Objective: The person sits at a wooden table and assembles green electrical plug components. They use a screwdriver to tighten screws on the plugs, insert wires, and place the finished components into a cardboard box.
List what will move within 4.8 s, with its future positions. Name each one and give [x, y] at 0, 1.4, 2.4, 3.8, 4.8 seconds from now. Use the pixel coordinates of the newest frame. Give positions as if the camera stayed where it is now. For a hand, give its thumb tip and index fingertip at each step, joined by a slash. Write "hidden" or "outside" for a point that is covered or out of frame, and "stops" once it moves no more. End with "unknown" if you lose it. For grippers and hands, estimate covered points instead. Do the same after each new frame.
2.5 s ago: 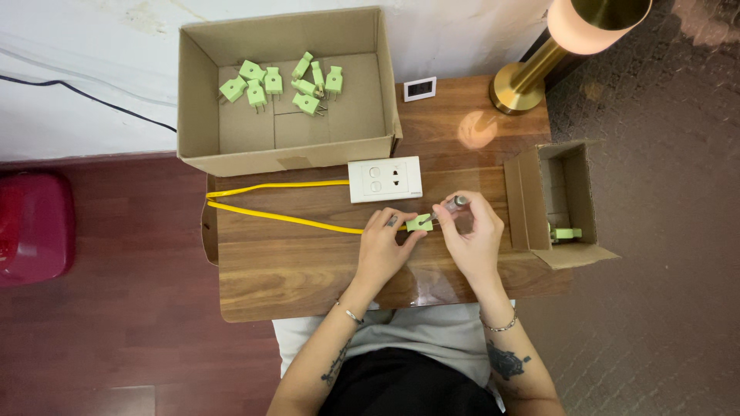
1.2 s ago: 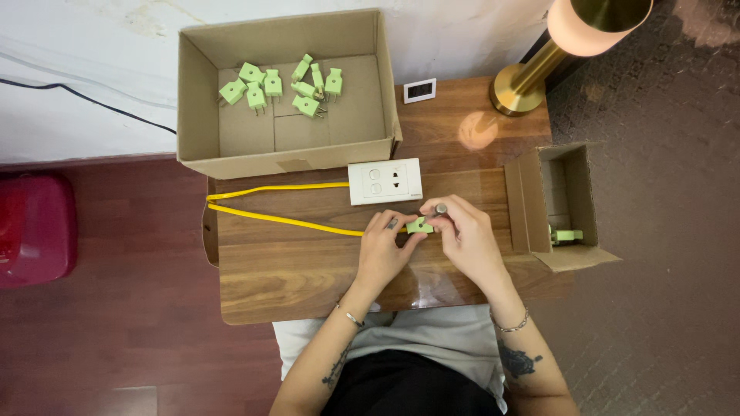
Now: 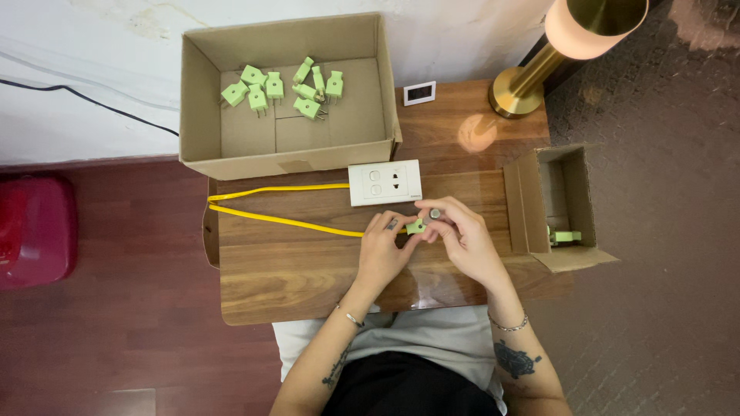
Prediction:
right hand: [431, 219]/[418, 205] [436, 215]/[421, 201] [419, 227]/[422, 215] [420, 228]/[423, 204] [419, 232]/[424, 220]

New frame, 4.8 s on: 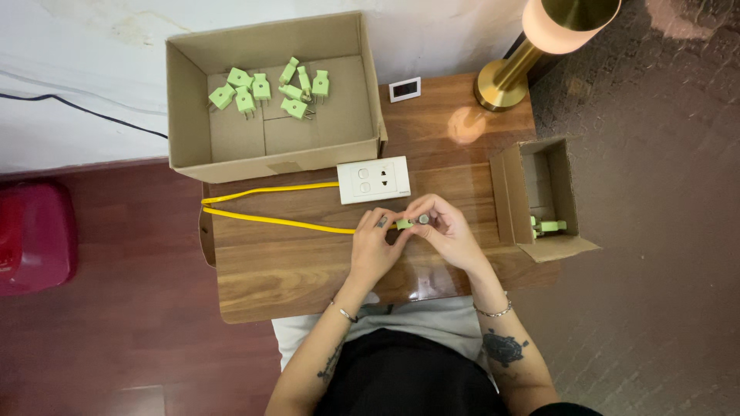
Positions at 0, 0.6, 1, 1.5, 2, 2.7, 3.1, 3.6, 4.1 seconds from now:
clear-handled screwdriver: [422, 220] [422, 219] [418, 211] [416, 214] [422, 210] [417, 211] [418, 214] [433, 207] [451, 176]
right hand: [407, 227]/[411, 216] [403, 229]/[406, 215] [417, 214]/[401, 205] [409, 221]/[408, 211] [408, 221]/[406, 200] [412, 221]/[404, 199] [409, 222]/[408, 210] [421, 210]/[424, 199] [453, 190]/[458, 187]

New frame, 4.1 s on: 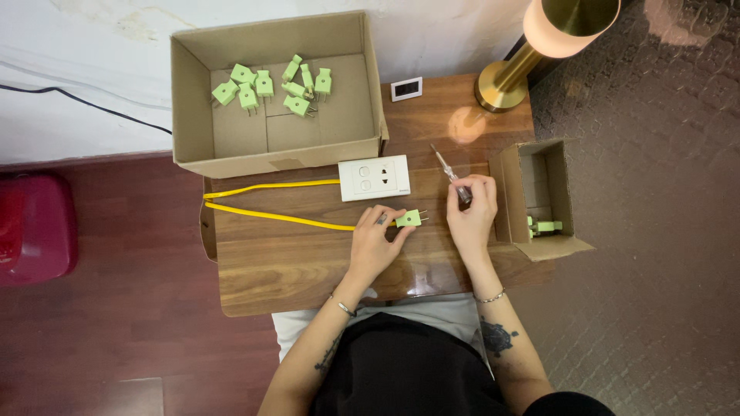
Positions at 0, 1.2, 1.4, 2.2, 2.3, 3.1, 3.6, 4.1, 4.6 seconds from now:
left hand: [413, 227]/[405, 213] [407, 230]/[404, 213] [406, 229]/[403, 212] [402, 241]/[403, 222] [399, 240]/[399, 221] [388, 235]/[389, 231] stops
right hand: [452, 188]/[457, 185] [431, 212]/[424, 203] [433, 212]/[425, 201] [409, 235]/[412, 220] [409, 235]/[411, 220] [413, 239]/[410, 219] [420, 226]/[421, 206] [426, 210]/[420, 202] [423, 214]/[418, 214]

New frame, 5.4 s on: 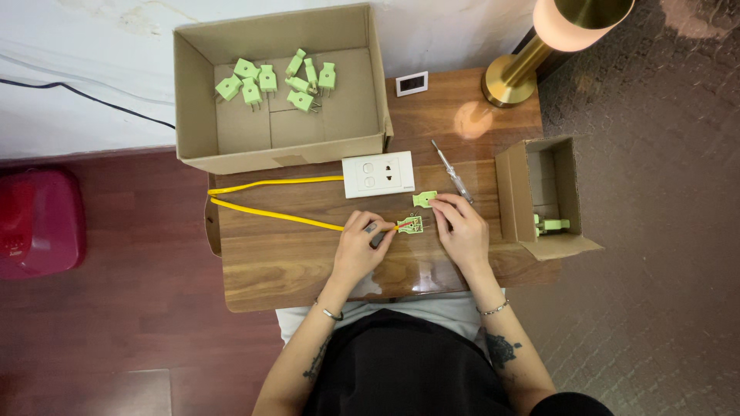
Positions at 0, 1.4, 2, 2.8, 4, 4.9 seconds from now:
right hand: [436, 208]/[430, 206] [431, 219]/[429, 218] [431, 219]/[430, 219] [439, 213]/[438, 213] [429, 228]/[427, 228] [434, 220]/[433, 217]

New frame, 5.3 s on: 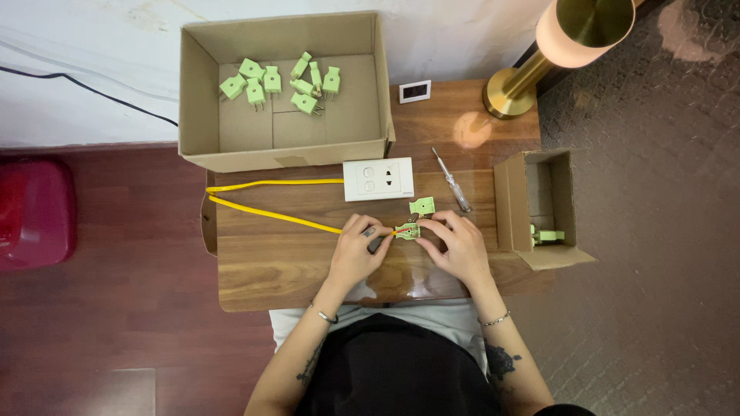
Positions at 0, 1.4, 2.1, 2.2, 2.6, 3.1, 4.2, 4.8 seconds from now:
left hand: [389, 237]/[391, 233] [378, 213]/[376, 215] [365, 213]/[366, 213] [365, 214]/[365, 212] [396, 234]/[394, 225] [406, 241]/[404, 225] stops

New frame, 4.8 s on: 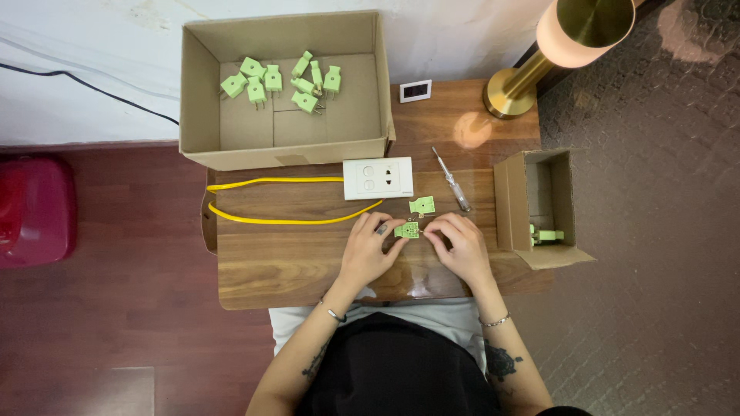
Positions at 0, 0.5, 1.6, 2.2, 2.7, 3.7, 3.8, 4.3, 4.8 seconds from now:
right hand: [427, 233]/[427, 232] [422, 234]/[423, 233] [436, 219]/[434, 217] [433, 222]/[433, 222] [426, 227]/[427, 227] [417, 233]/[416, 227] [417, 233]/[416, 227] [417, 234]/[416, 227] [435, 217]/[425, 208]

